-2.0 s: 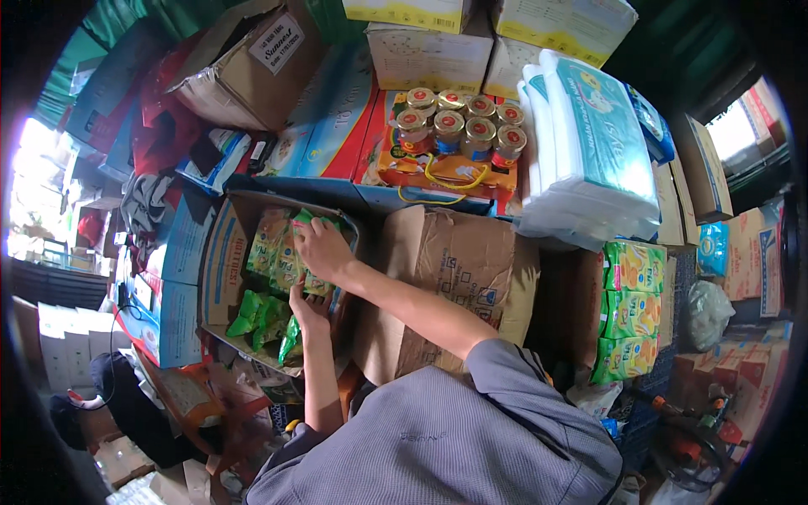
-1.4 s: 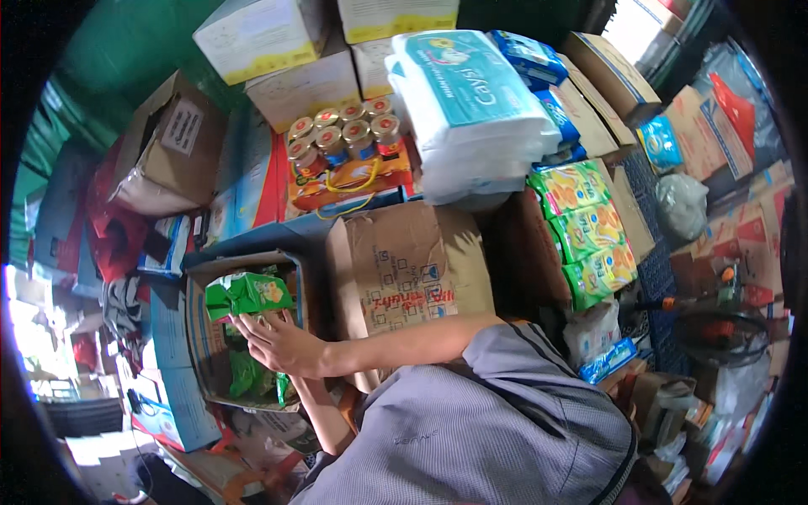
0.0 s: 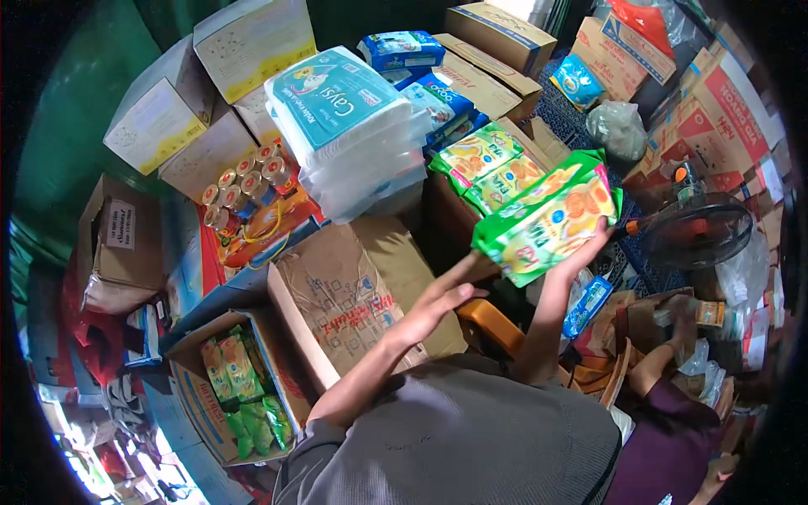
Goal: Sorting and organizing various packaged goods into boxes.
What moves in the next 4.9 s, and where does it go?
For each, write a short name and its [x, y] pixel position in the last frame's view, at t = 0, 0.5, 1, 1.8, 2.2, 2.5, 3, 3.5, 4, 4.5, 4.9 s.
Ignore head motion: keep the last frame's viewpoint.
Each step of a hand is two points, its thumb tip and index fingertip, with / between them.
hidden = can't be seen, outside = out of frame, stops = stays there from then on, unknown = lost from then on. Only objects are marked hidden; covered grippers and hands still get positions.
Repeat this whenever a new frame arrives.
green Pia cake packet: [240, 365] [240, 365] [240, 365] [240, 365] [241, 362] [240, 358] [243, 359] [236, 355] [216, 353] [331, 259] [451, 230]
left hand: [469, 288]/[475, 254] [517, 282]/[516, 251] [518, 275]/[516, 242] [264, 327]/[268, 314] [244, 369]/[217, 362] [262, 368]/[224, 356] [262, 370]/[229, 359] [253, 360]/[222, 354] [237, 383]/[203, 362] [305, 341]/[255, 312] [406, 277]/[404, 269]
right hand: [605, 217]/[602, 203] [589, 218]/[580, 222] [584, 204]/[580, 216] [491, 208]/[494, 208] [293, 340]/[282, 334] [278, 377]/[267, 365] [253, 388]/[250, 363] [255, 375]/[253, 355] [233, 365]/[241, 332] [360, 277]/[388, 224] [474, 248]/[499, 230]

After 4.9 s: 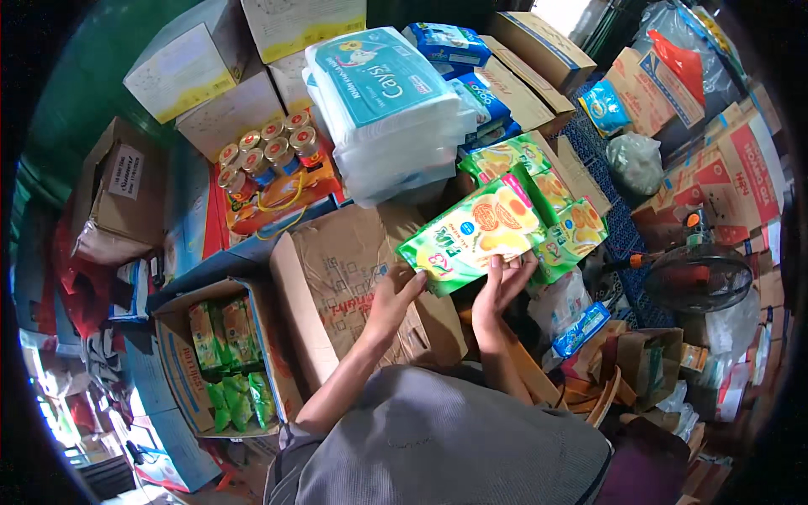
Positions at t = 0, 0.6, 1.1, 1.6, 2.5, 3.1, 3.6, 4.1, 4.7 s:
green Pia cake packet: [475, 234] [518, 185] [537, 200] [540, 196] [547, 195] stops
green Pia cake packet: [205, 336] [205, 336] [205, 336] [205, 336] [205, 336] [212, 335] [224, 340] [217, 338] [228, 305]
left hand: [420, 272]/[418, 263] [471, 221]/[470, 223] [501, 222]/[494, 218] [510, 242]/[502, 219] [278, 296]/[286, 281] [199, 343]/[194, 341] [216, 343]/[213, 352] [206, 342]/[207, 354] [219, 339]/[211, 330]
right hand: [495, 255]/[519, 242] [503, 228]/[541, 201] [530, 230]/[551, 214] [524, 230]/[546, 209] [386, 271]/[397, 269] [271, 370]/[258, 348] [245, 349]/[246, 348] [244, 352]/[243, 345] [283, 352]/[278, 296]

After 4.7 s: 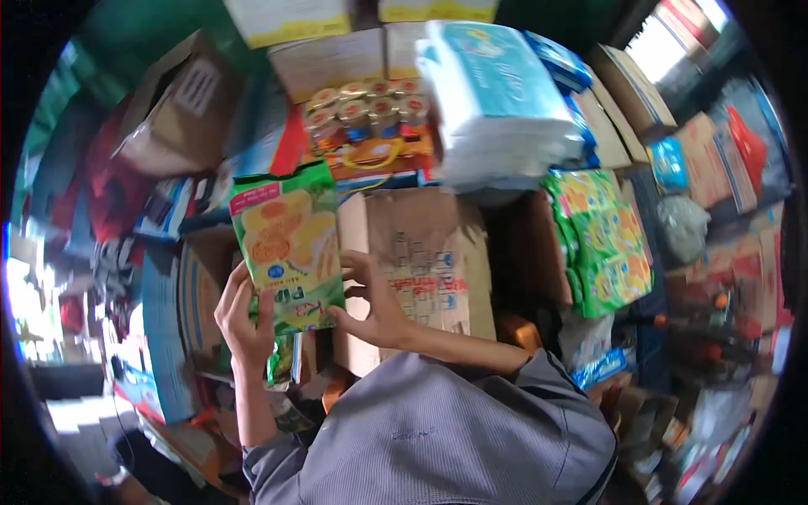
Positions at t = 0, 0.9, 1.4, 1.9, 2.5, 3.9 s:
green Pia cake packet: [288, 250] [627, 189] [613, 179] [592, 183] stops
left hand: [268, 283]/[260, 271] [587, 210]/[599, 178] [585, 176]/[584, 155] [567, 184]/[552, 163] [516, 229]/[514, 201] [274, 295]/[284, 284]
right hand: [329, 313]/[341, 255] [590, 232]/[627, 223] [586, 235]/[606, 218] [569, 244]/[598, 221] [580, 236]/[593, 232] [279, 282]/[282, 276]

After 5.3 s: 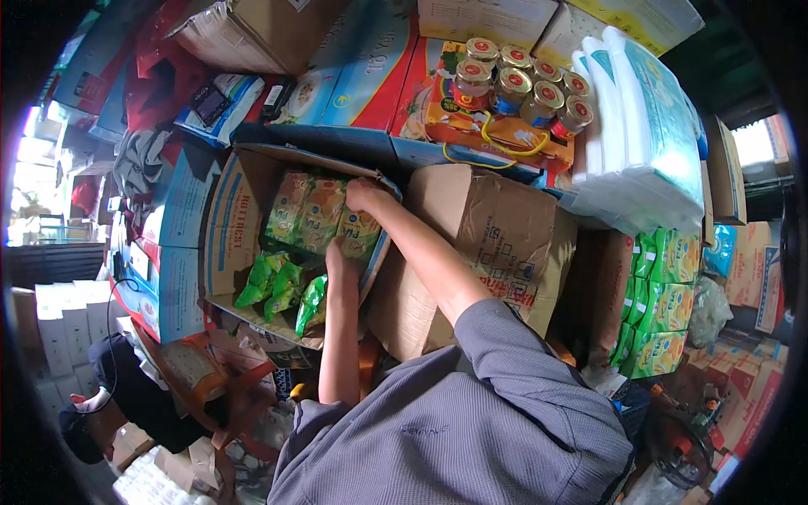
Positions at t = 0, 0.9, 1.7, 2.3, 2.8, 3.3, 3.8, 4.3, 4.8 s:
green Pia cake packet: [359, 230] [360, 222] [306, 225] [392, 167] [644, 317] [690, 262] [687, 254] [688, 253] [689, 260]
left hand: [339, 233]/[347, 228] [349, 220]/[340, 208] [274, 263]/[255, 253] [344, 237]/[359, 214] [575, 319]/[585, 301] [675, 273]/[673, 261] [673, 280]/[684, 252] [647, 290]/[662, 270] [385, 232]/[396, 211]
right hand: [354, 202]/[354, 200] [346, 200]/[348, 200] [319, 181]/[318, 178] [385, 219]/[398, 179] [695, 303]/[697, 295] [718, 256]/[719, 253] [710, 245]/[711, 238] [712, 246]/[718, 238] [688, 245]/[704, 226]

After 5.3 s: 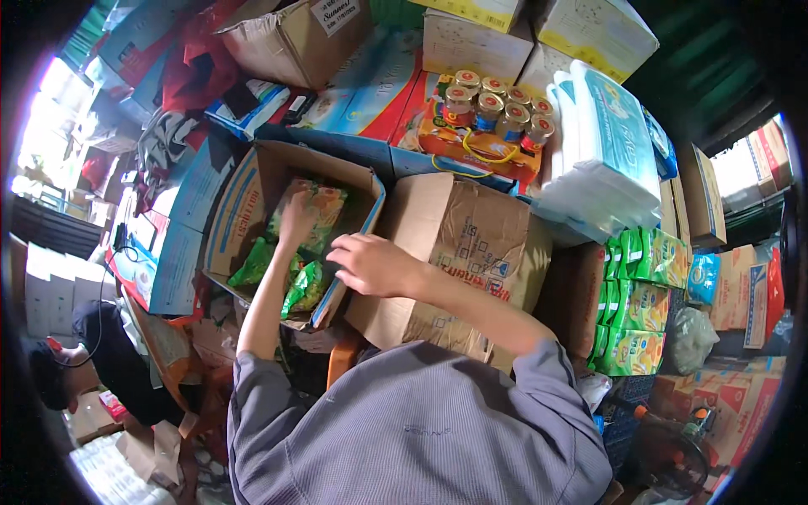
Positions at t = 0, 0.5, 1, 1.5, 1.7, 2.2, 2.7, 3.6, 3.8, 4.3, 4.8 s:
green Pia cake packet: [324, 216] [323, 214] [325, 214] [322, 208] [315, 203] [317, 183] [566, 239] [648, 317] [651, 314] [660, 308] [660, 308]
left hand: [313, 205]/[304, 187] [318, 227]/[310, 209] [320, 213]/[303, 205] [326, 219]/[308, 197] [324, 210]/[305, 191] [313, 205]/[295, 159] [499, 296]/[524, 217] [613, 322]/[612, 313] [614, 321]/[613, 309] [609, 320]/[616, 303] [430, 227]/[437, 237]
right hand: [340, 278]/[334, 261] [345, 279]/[338, 276] [344, 266]/[340, 267] [334, 250]/[333, 247] [326, 241]/[326, 223] [331, 216]/[383, 166] [562, 261]/[619, 234] [655, 341]/[659, 342] [650, 337]/[660, 344] [655, 338]/[668, 344] [568, 289]/[552, 299]

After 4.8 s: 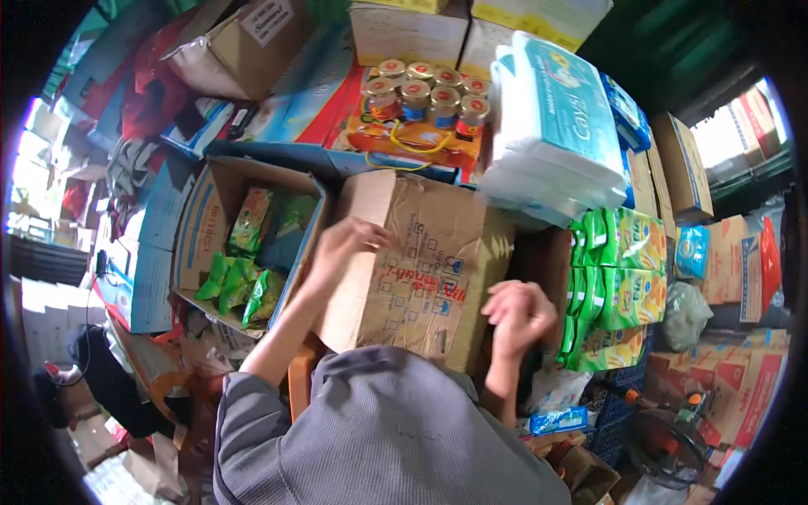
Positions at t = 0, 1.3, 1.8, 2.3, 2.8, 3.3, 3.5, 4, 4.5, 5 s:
green Pia cake packet: [250, 221] [256, 215] [263, 216] [272, 211] [292, 210] [561, 308] [598, 367] [613, 371] [614, 350] [616, 344]
left hand: [366, 227]/[377, 236] [267, 230]/[252, 203] [268, 236]/[256, 205] [258, 239]/[260, 187] [277, 253]/[260, 181] [458, 338]/[482, 281] [511, 384]/[546, 362] [543, 408]/[575, 358] [557, 381]/[576, 334] [560, 371]/[580, 329]
right hand: [516, 284]/[499, 295] [251, 260]/[269, 245] [268, 245]/[286, 244] [265, 246]/[278, 238] [290, 248]/[322, 203] [599, 343]/[611, 311] [624, 394]/[635, 348] [623, 402]/[631, 382] [633, 377]/[628, 355] [634, 370]/[631, 348]

